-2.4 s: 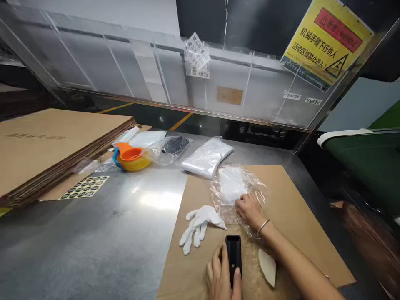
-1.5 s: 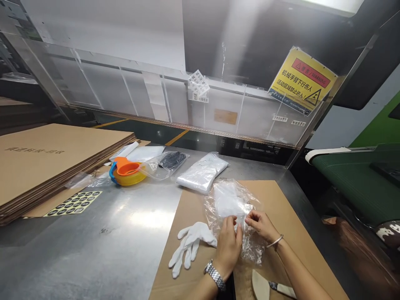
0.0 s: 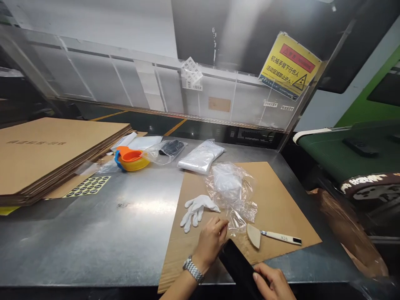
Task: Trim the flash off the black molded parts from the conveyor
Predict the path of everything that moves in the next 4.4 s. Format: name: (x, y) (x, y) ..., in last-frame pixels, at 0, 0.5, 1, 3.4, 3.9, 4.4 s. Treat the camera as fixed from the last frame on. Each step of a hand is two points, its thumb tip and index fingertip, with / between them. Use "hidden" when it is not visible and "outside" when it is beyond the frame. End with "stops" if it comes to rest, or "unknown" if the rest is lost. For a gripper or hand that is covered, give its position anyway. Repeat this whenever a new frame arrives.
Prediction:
black molded plastic shell: (239, 267) (240, 265) (236, 255) hidden hidden hidden
black molded plastic shell: (361, 148) (361, 148) (361, 148) (345, 147) (231, 247) (222, 292)
small clear plastic bag: (238, 220) (236, 226) (238, 241) hidden hidden hidden
beige wedge-shaped sponge: (254, 236) (254, 236) (254, 236) (254, 236) (254, 236) (247, 243)
left hand: (226, 225)/(230, 226) (230, 248)/(236, 241) (247, 268)/(252, 267) unknown
right hand: (253, 274)/(255, 288) (249, 273)/(246, 276) (253, 254)/(248, 260) (358, 140)/(356, 140) (256, 252)/(250, 236) (246, 255)/(241, 235)

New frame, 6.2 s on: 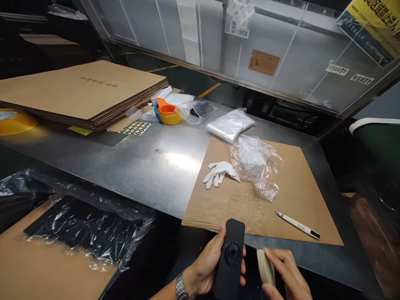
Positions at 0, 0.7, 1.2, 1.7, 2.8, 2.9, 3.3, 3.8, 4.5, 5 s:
black molded plastic shell: (230, 258) (242, 269) (238, 259) (223, 243) (242, 270) (243, 270) (243, 269) (235, 263) (221, 232) (219, 231)
beige wedge-shaped sponge: (266, 268) (254, 243) (253, 258) (251, 272) (265, 208) stops
cream-handled trimming knife: (298, 225) (298, 225) (298, 225) (298, 225) (298, 225) (298, 225) (298, 225) (298, 225) (255, 268) (244, 282)
left hand: (224, 221)/(245, 255) (237, 235)/(254, 248) (237, 222)/(250, 247) (221, 217)/(237, 234) (249, 284)/(251, 251) (249, 284)/(252, 251) (252, 281)/(253, 249) (241, 240)/(248, 238) (210, 208)/(225, 203) (207, 211)/(214, 200)
right hand: (265, 280)/(262, 252) (256, 259)/(245, 236) unknown

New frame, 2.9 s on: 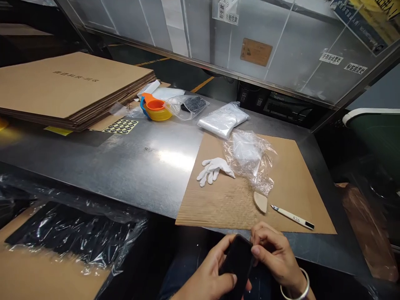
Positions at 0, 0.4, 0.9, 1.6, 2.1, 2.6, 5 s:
black molded plastic shell: (237, 267) (238, 266) (230, 259) (215, 230) (213, 229) (214, 230) (199, 232)
cream-handled trimming knife: (292, 217) (292, 217) (292, 217) (250, 262) (239, 277) (225, 294) (218, 274)
left hand: (244, 280)/(246, 247) (247, 277)/(248, 244) (236, 237)/(243, 234) (203, 207)/(219, 200) (199, 210)/(208, 197) (198, 212)/(205, 196) (179, 225)/(183, 203)
right hand: (253, 249)/(254, 254) (255, 248)/(251, 246) (274, 222)/(267, 228) (252, 261)/(247, 275) unknown

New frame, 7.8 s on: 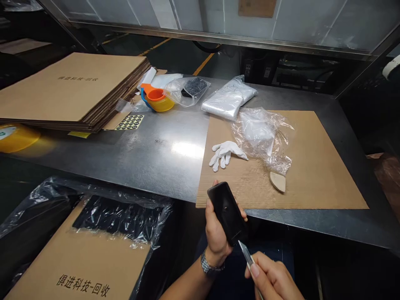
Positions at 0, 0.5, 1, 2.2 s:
black molded plastic shell: (227, 213) (232, 214) (240, 220) (245, 217)
left hand: (210, 197)/(217, 182) (217, 195)/(239, 203) (228, 195)/(238, 186) (232, 192)/(245, 182)

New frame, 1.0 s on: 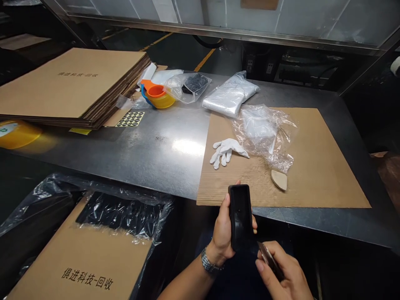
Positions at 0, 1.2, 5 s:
cream-handled trimming knife: hidden (325, 200) (348, 199)
left hand: (229, 193)/(239, 184) (233, 190)/(247, 180) (261, 217)/(263, 196)

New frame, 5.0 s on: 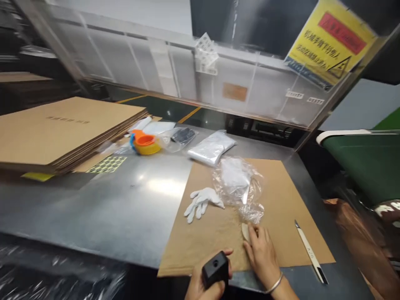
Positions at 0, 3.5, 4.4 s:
black molded plastic shell: (216, 271) outside outside
beige wedge-shaped sponge: (247, 232) outside (265, 239)
cream-handled trimming knife: (311, 252) (311, 252) (300, 239)
left hand: (222, 289)/(229, 259) (206, 261)/(218, 265) (216, 285)/(215, 257)
right hand: (248, 238)/(246, 225) outside (297, 239)/(301, 234)

